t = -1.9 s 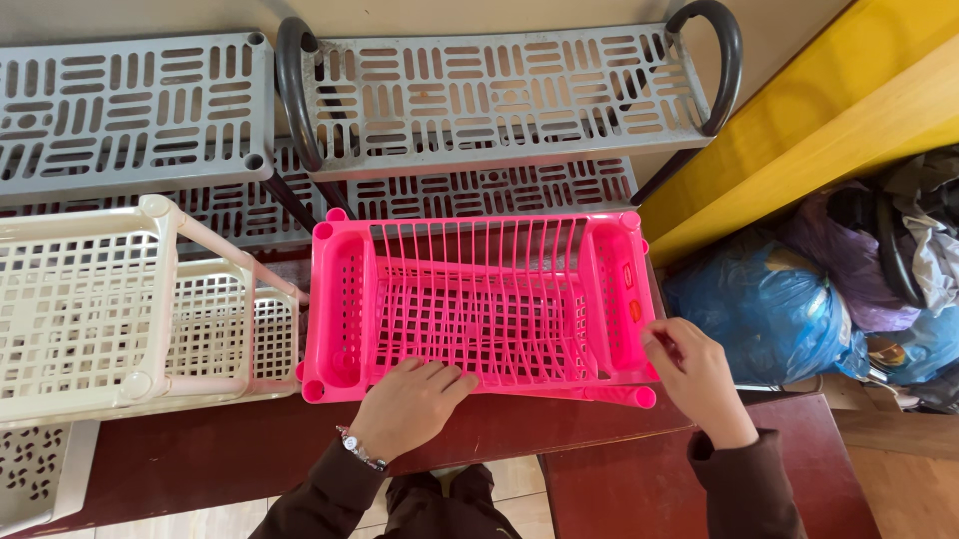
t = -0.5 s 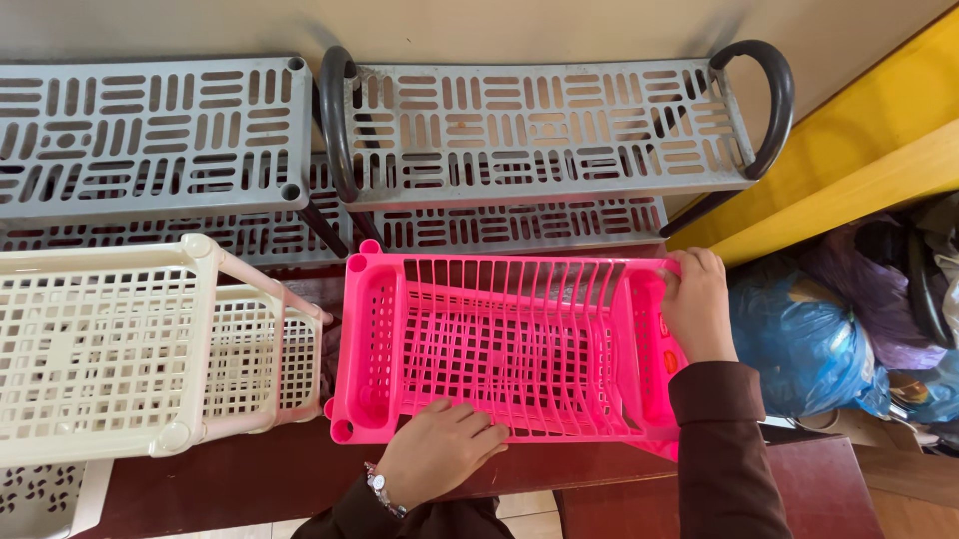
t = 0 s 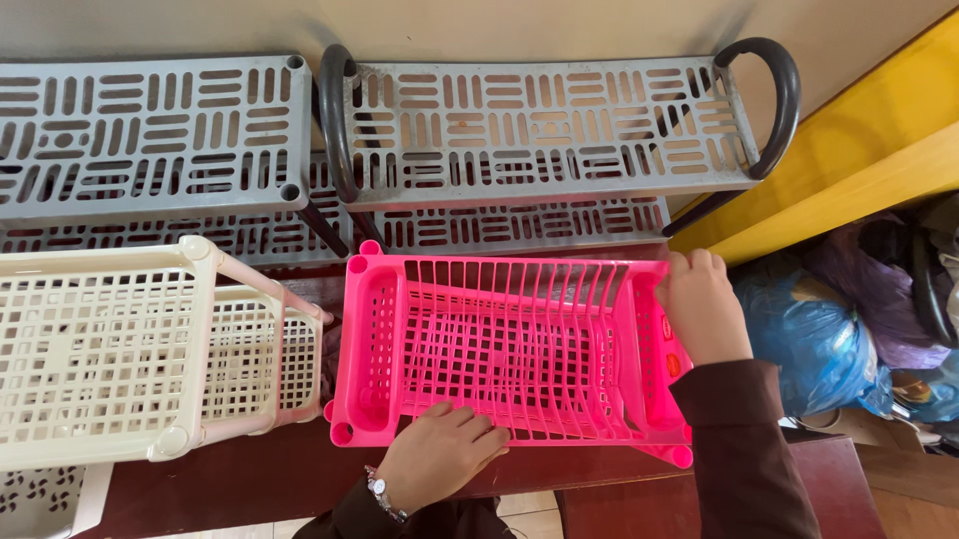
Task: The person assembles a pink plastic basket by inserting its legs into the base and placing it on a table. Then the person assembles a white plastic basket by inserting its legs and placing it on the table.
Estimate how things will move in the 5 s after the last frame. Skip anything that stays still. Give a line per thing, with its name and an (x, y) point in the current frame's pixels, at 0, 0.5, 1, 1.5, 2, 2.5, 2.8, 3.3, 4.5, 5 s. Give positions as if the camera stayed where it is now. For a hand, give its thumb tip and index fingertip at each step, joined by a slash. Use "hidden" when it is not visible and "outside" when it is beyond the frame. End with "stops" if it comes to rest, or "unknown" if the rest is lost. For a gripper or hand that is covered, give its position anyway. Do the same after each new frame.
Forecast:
pink slatted dish rack tray: (512, 352) (508, 351) (509, 352) (515, 355) (500, 353) (497, 352) (494, 349) (496, 341) (490, 331) (495, 327)
left hand: (499, 452)/(495, 441) (494, 453)/(494, 438) (489, 451)/(496, 438) (488, 457)/(493, 444) (508, 453)/(483, 429) (652, 325)/(640, 315) (661, 293)/(669, 272) (680, 290)/(672, 265) (678, 285)/(664, 270) (672, 294)/(687, 284)
right hand: (662, 283)/(676, 262) (666, 273)/(673, 269) (658, 260)/(693, 279) (665, 270)/(692, 282) (665, 352)/(655, 341) (670, 353)/(679, 326) (675, 357)/(687, 327) stops

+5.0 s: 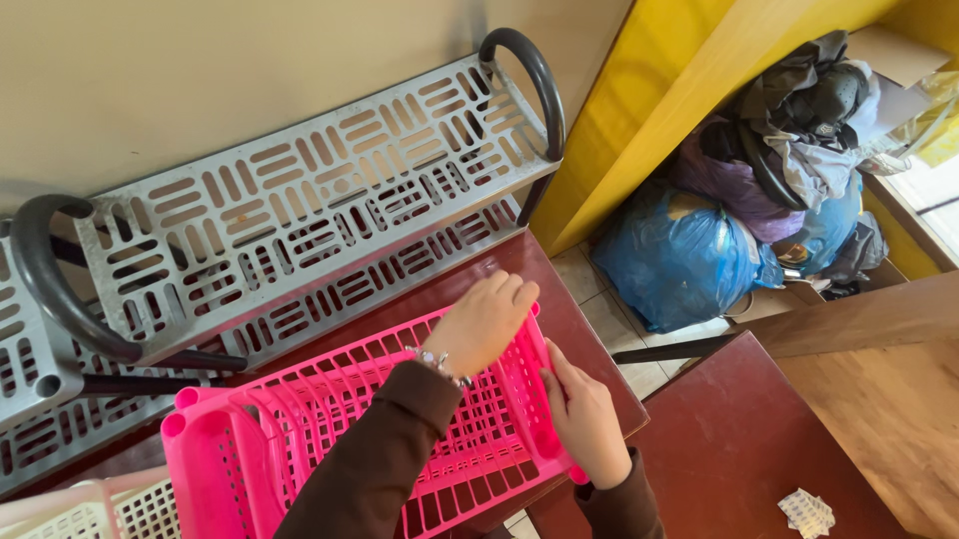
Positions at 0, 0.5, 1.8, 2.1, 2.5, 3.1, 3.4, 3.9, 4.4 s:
pink slatted dish rack tray: (352, 431) (376, 437) (381, 431) (385, 438) (459, 430) (658, 457) (764, 498) (821, 527) (749, 519)
left hand: (517, 314)/(525, 300) (503, 402)/(518, 395) (179, 532)/(163, 495) outside/(146, 497) (230, 501)/(218, 442) (478, 458)/(466, 388) (611, 468)/(607, 399) (701, 474)/(711, 416) (666, 464)/(668, 411)
right hand: (548, 373)/(547, 339) (545, 381)/(536, 356) (553, 387)/(549, 359) (578, 405)/(575, 373) (667, 445)/(668, 406) outside/(861, 523) outside outside outside

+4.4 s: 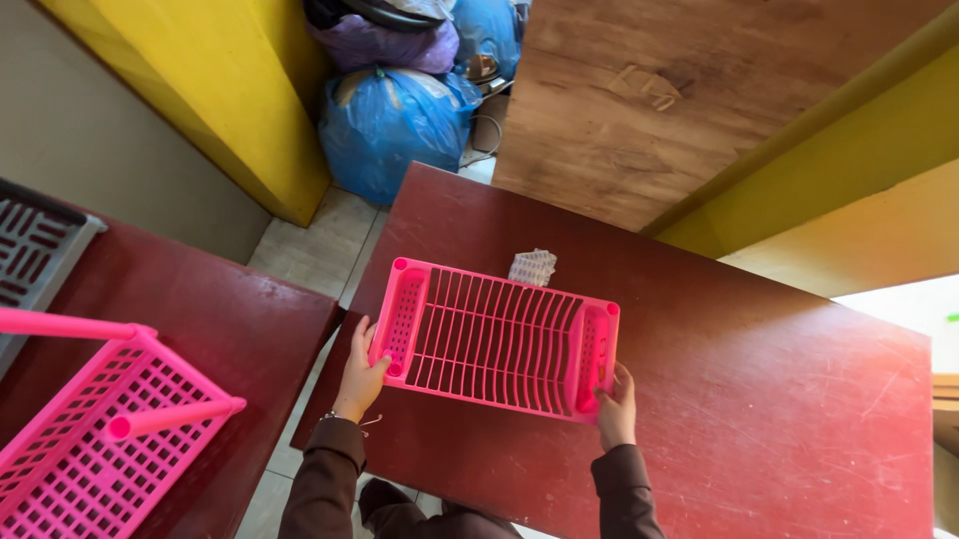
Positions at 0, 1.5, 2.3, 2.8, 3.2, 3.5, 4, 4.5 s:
pink slatted dish rack tray: (494, 338) (509, 333) (517, 344) stops
pink plastic leg: (174, 416) (174, 416) (174, 416) (219, 433) (211, 436) (228, 425) (232, 427) (192, 439)
left hand: (389, 355)/(362, 311) (424, 395)/(421, 346) (200, 501)/(130, 484) (226, 511)/(189, 476) (261, 466)/(236, 431) (264, 449)/(243, 421) (254, 449)/(243, 426) (262, 445)/(258, 431)
right hand: (598, 388)/(613, 357) (586, 389)/(591, 374) (234, 491)/(244, 432) (230, 438)/(244, 413) (231, 434)/(237, 405) (239, 428)/(239, 407) (227, 422)/(244, 420) (208, 450)/(213, 438)

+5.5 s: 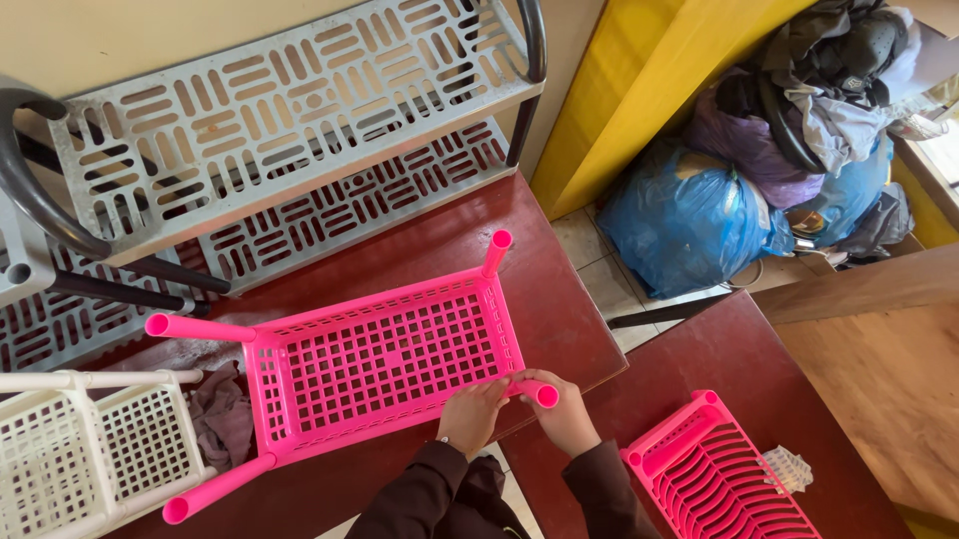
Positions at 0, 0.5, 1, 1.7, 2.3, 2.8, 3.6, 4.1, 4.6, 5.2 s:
pink plastic leg: (535, 391) (532, 390) (530, 389) (533, 407) (582, 370) (632, 444) (720, 518) (730, 519) outside outside
left hand: (505, 402)/(504, 380) (504, 400)/(507, 374) (505, 400)/(506, 377) (506, 398)/(503, 381) (502, 405)/(495, 371) (603, 464)/(625, 425) (675, 481)/(700, 470) (689, 485)/(699, 460) (696, 435)/(711, 421) (513, 363)/(492, 337)
right hand: (524, 398)/(519, 380) (514, 395)/(523, 378) (518, 391)/(519, 378) (508, 377)/(520, 390) (570, 387)/(578, 362) (623, 462)/(631, 439) outside outside (727, 491)/(730, 486) (540, 402)/(553, 379)

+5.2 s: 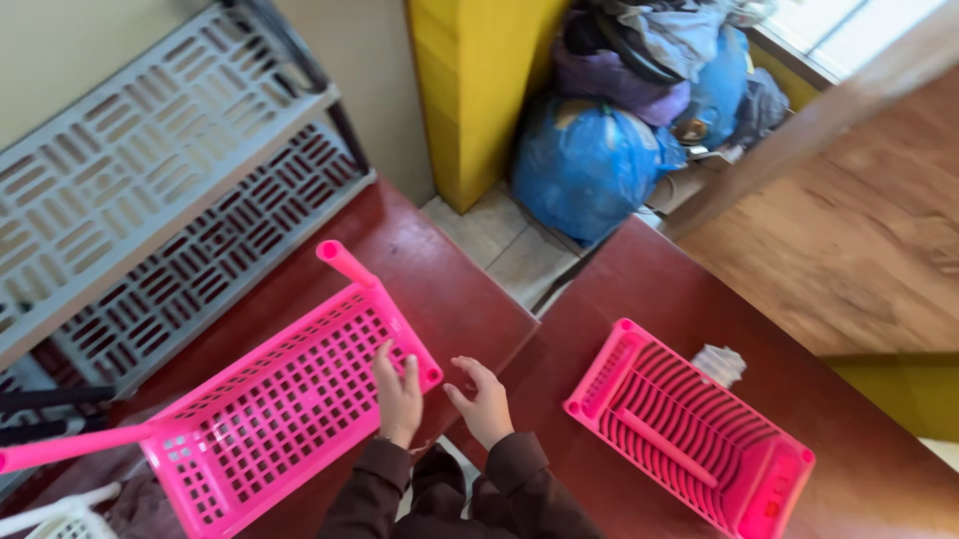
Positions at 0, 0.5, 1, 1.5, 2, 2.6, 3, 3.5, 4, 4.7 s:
pink plastic leg: (348, 265) (348, 265) (379, 280) (378, 279) (382, 276) (371, 269) (386, 291) (511, 363) (645, 429) (674, 438)
left hand: (411, 358)/(387, 339) (416, 359)/(378, 326) (384, 285)/(377, 269) (398, 281)/(387, 266) (401, 278)/(390, 271) (391, 265)/(379, 261) (381, 281)/(371, 266) (475, 344)/(469, 327) (595, 410)/(596, 377) (646, 414)/(644, 381)
right hand: (449, 386)/(456, 359) (431, 375)/(435, 338) (437, 368)/(434, 330) (436, 368)/(432, 329) (438, 367)/(430, 329) (438, 367)/(434, 328) (428, 362)/(449, 327) (571, 389)/(572, 381) (707, 462)/(705, 446) (716, 457)/(728, 449)

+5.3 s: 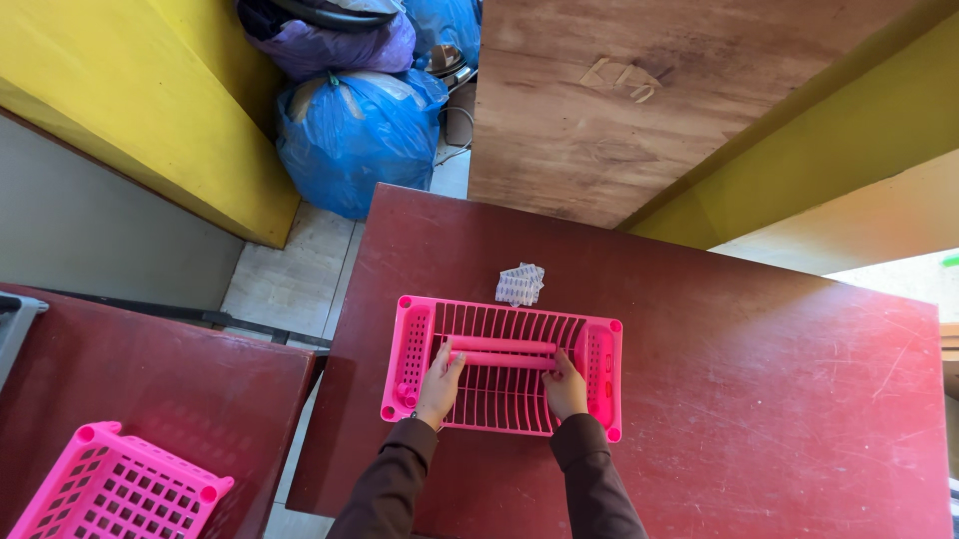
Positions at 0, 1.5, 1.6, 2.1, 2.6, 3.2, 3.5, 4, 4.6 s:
pink lattice basket base: (127, 491) outside outside outside (161, 518) outside stops
pink plastic leg: (502, 359) (478, 395) stops
left hand: (463, 353)/(451, 335) outside outside outside outside outside outside outside outside
right hand: (543, 367)/(557, 340) (240, 509)/(232, 478) (251, 496)/(243, 469) (274, 438)/(264, 424) (287, 397)/(281, 383) outside outside outside outside

